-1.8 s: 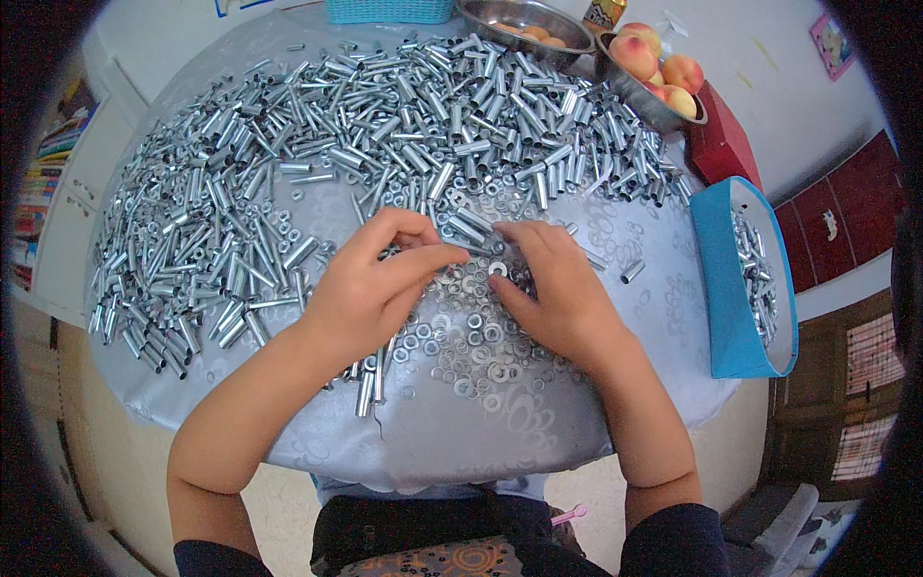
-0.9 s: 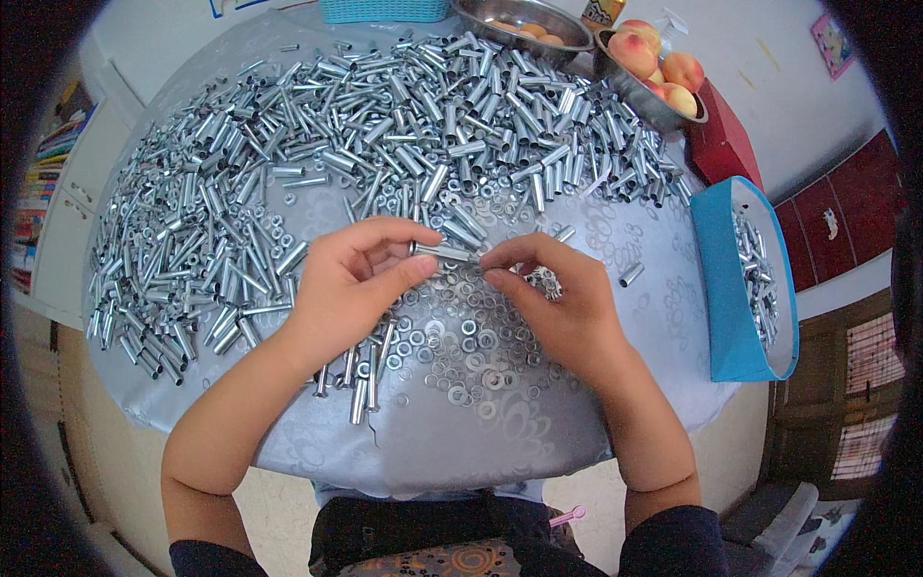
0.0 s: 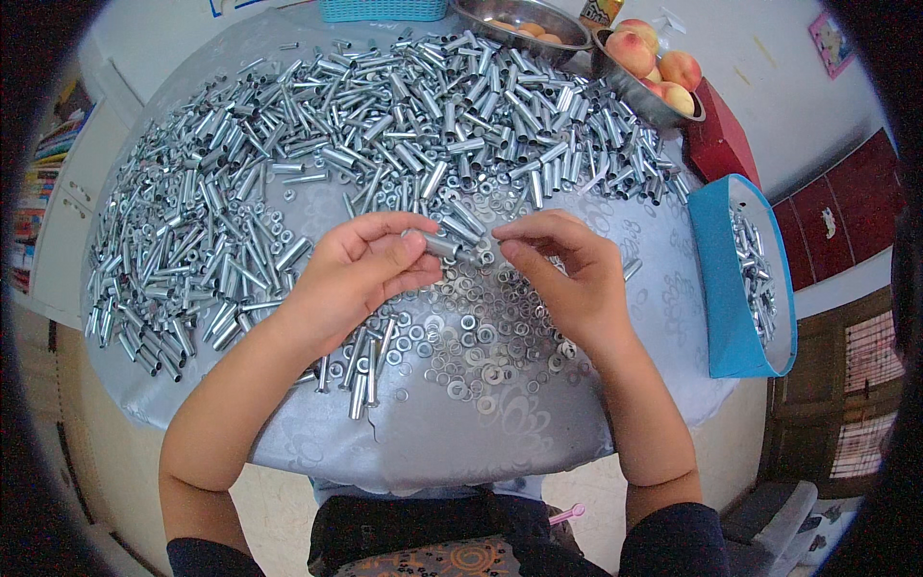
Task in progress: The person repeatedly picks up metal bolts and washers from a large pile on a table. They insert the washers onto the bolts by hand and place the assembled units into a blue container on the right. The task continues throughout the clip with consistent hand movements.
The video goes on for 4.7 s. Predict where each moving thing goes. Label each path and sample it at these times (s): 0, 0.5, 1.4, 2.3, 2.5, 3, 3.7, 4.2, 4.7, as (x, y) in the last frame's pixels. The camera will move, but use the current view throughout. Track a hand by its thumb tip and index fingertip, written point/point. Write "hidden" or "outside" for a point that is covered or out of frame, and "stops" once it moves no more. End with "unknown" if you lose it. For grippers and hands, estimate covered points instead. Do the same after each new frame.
silver bolt with sleeve: (434, 244) (427, 233) (428, 236) (446, 264) (448, 267) (455, 280) (457, 292) (459, 300) (455, 307)
left hand: (413, 239)/(433, 231) (395, 219)/(423, 225) (393, 219)/(418, 224) (426, 242)/(443, 248) (427, 244)/(444, 250) (435, 264)/(452, 278) (455, 323)/(456, 293) (449, 318)/(449, 301) (445, 322)/(446, 301)
right hand: (506, 250)/(499, 235) (509, 258)/(508, 242) (491, 265)/(483, 249) (471, 289)/(476, 267) (471, 291)/(477, 267) (481, 289)/(481, 271) (477, 311)/(462, 294) (498, 333)/(497, 310) (488, 323)/(480, 296)

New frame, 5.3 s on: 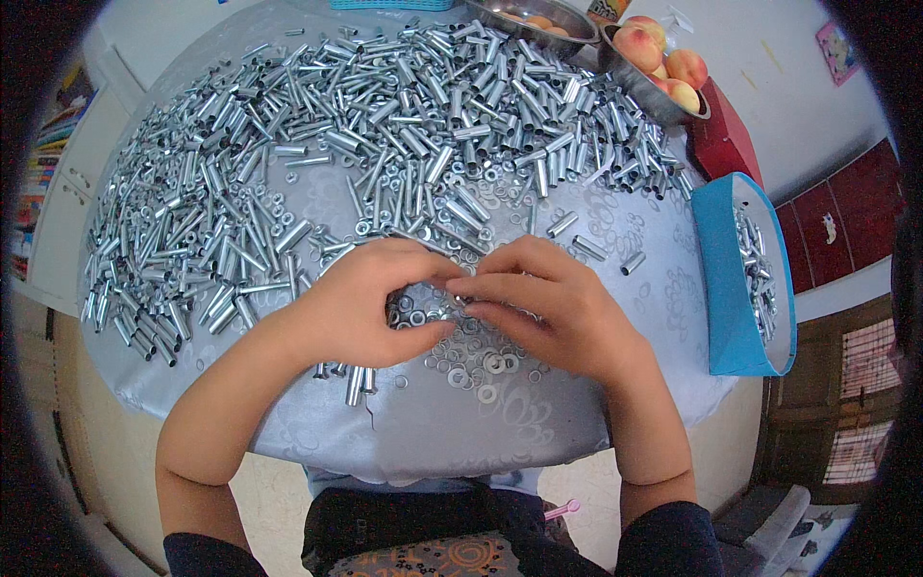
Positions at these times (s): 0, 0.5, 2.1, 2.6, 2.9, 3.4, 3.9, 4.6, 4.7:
left hand: (443, 323)/(457, 282) (447, 320)/(451, 289) (446, 319)/(442, 291) (447, 319)/(443, 291) (447, 319)/(443, 291) (443, 317)/(437, 290) (431, 313)/(432, 287) (444, 296)/(447, 239) (445, 297)/(448, 243)
right hand: (478, 318)/(461, 291) (472, 320)/(462, 285) (503, 325)/(469, 282) (512, 306)/(484, 279) (516, 300)/(485, 262) (469, 317)/(452, 283) (441, 318)/(447, 283) (775, 196)/(754, 177) (742, 178)/(720, 166)

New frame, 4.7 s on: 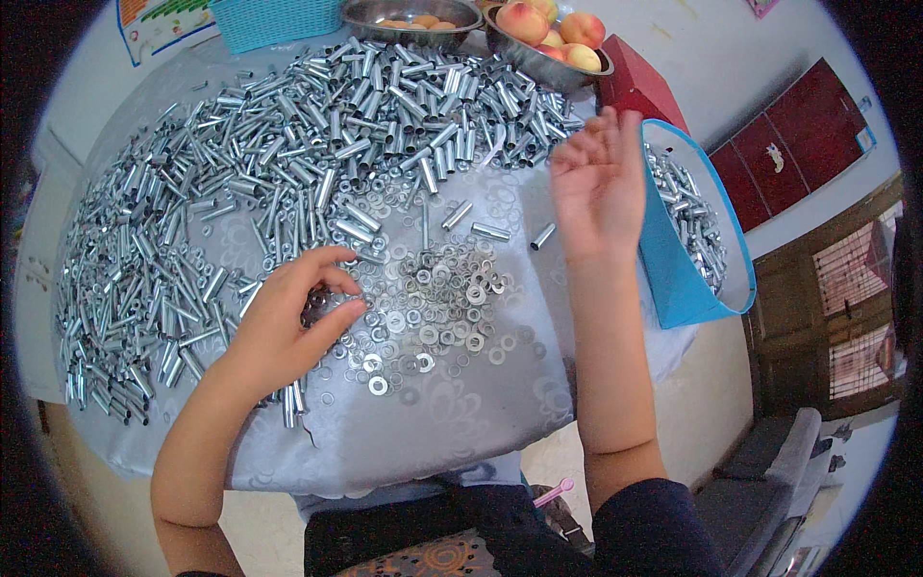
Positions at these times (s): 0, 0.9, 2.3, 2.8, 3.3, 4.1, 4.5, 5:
silver bolt with sleeve: hidden hidden (367, 248) (343, 249) (323, 259) (327, 267) (328, 276) (337, 277)
left hand: (355, 313)/(348, 261) (299, 279)/(306, 254) (350, 263)/(353, 238) (330, 274)/(320, 246) (332, 275)/(327, 245) (331, 286)/(336, 247) (330, 298)/(331, 258) (337, 301)/(340, 262)
right hand: (639, 122)/(611, 115) (405, 270)/(403, 254) (407, 238)/(414, 212) (396, 254)/(387, 232) (388, 264)/(384, 241) (361, 307)/(357, 287) stops

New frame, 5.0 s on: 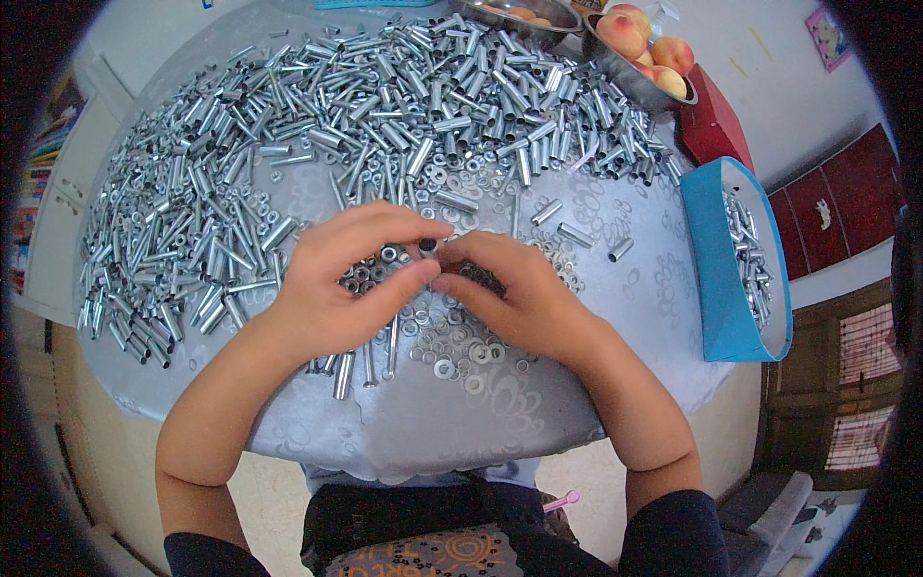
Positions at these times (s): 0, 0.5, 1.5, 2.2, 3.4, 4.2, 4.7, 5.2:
silver bolt with sleeve: (428, 248) (435, 288) (436, 292) hidden (435, 293) stops
left hand: (422, 273)/(435, 234) (434, 310)/(432, 284) (430, 317)/(427, 290) (428, 317)/(420, 284) (425, 314)/(424, 285) (428, 316)/(424, 284) (429, 317)/(425, 285) (429, 315)/(418, 287)
right hand: (442, 288)/(438, 266) (498, 237)/(491, 222) (484, 315)/(482, 297) (456, 312)/(431, 283) (467, 319)/(442, 298) (487, 318)/(483, 300) (461, 303)/(463, 283) (442, 292)/(445, 277)

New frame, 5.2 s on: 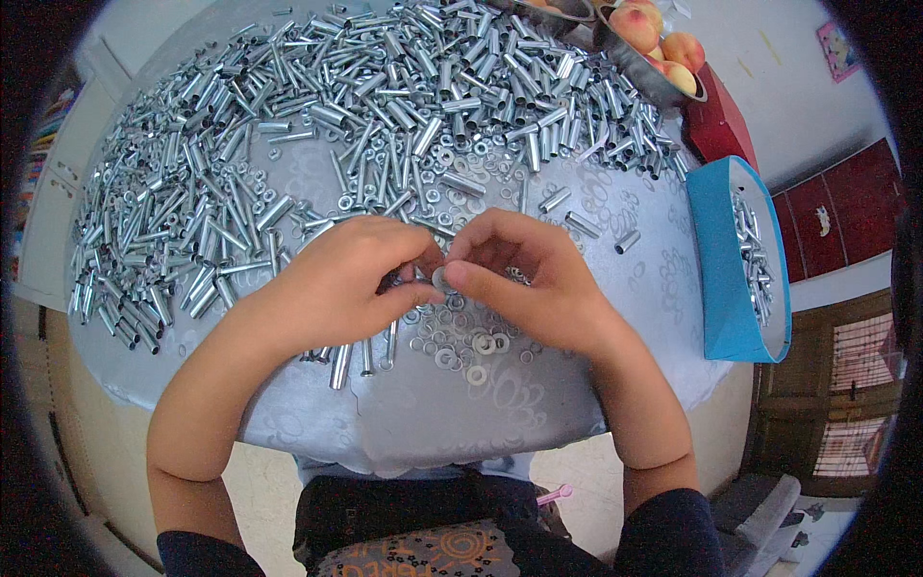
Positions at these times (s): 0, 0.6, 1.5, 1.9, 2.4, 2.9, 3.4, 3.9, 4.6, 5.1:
small silver hex nut: hidden hidden hidden (478, 246) (445, 273) (446, 274) (443, 271) stops
right hand: (448, 278)/(450, 262) (496, 284)/(491, 258) (466, 299)/(454, 271) (484, 276)/(480, 242) (459, 298)/(446, 259) (489, 321)/(455, 257) (499, 310)/(472, 257) (504, 313)/(484, 287) (507, 289)/(477, 260) (496, 303)/(465, 270)

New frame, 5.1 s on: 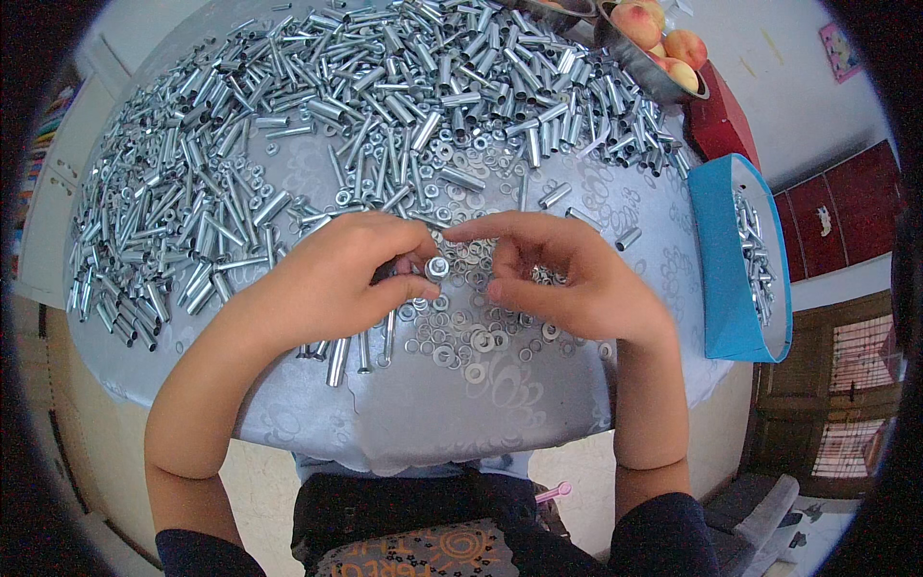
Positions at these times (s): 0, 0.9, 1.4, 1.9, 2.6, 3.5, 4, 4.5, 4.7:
silver bolt with sleeve: (437, 268) (443, 275) (643, 131) hidden hidden hidden hidden hidden hidden
silver flat-head bolt: hidden hidden hidden hidden hidden (402, 178) (380, 147) (414, 166) (428, 187)
silver metal sleeve: (463, 179) (463, 179) (463, 179) (463, 179) (463, 179) (472, 216) (456, 236) (442, 254) (457, 258)
left hand: (427, 299)/(419, 265) (428, 298)/(414, 271) (437, 290)/(423, 276) (432, 285)/(423, 272) (368, 190)/(383, 160) (382, 185)/(388, 170) (385, 169)/(405, 145) (409, 202)/(419, 174) (415, 215)/(425, 185)
right hand: (496, 300)/(465, 267) (458, 304)/(444, 262) (682, 154)/(657, 132) (642, 136)/(615, 130) (467, 241)/(474, 162) (478, 233)/(472, 189) (448, 290)/(427, 245) (448, 273)/(454, 233) (451, 277)/(447, 240)

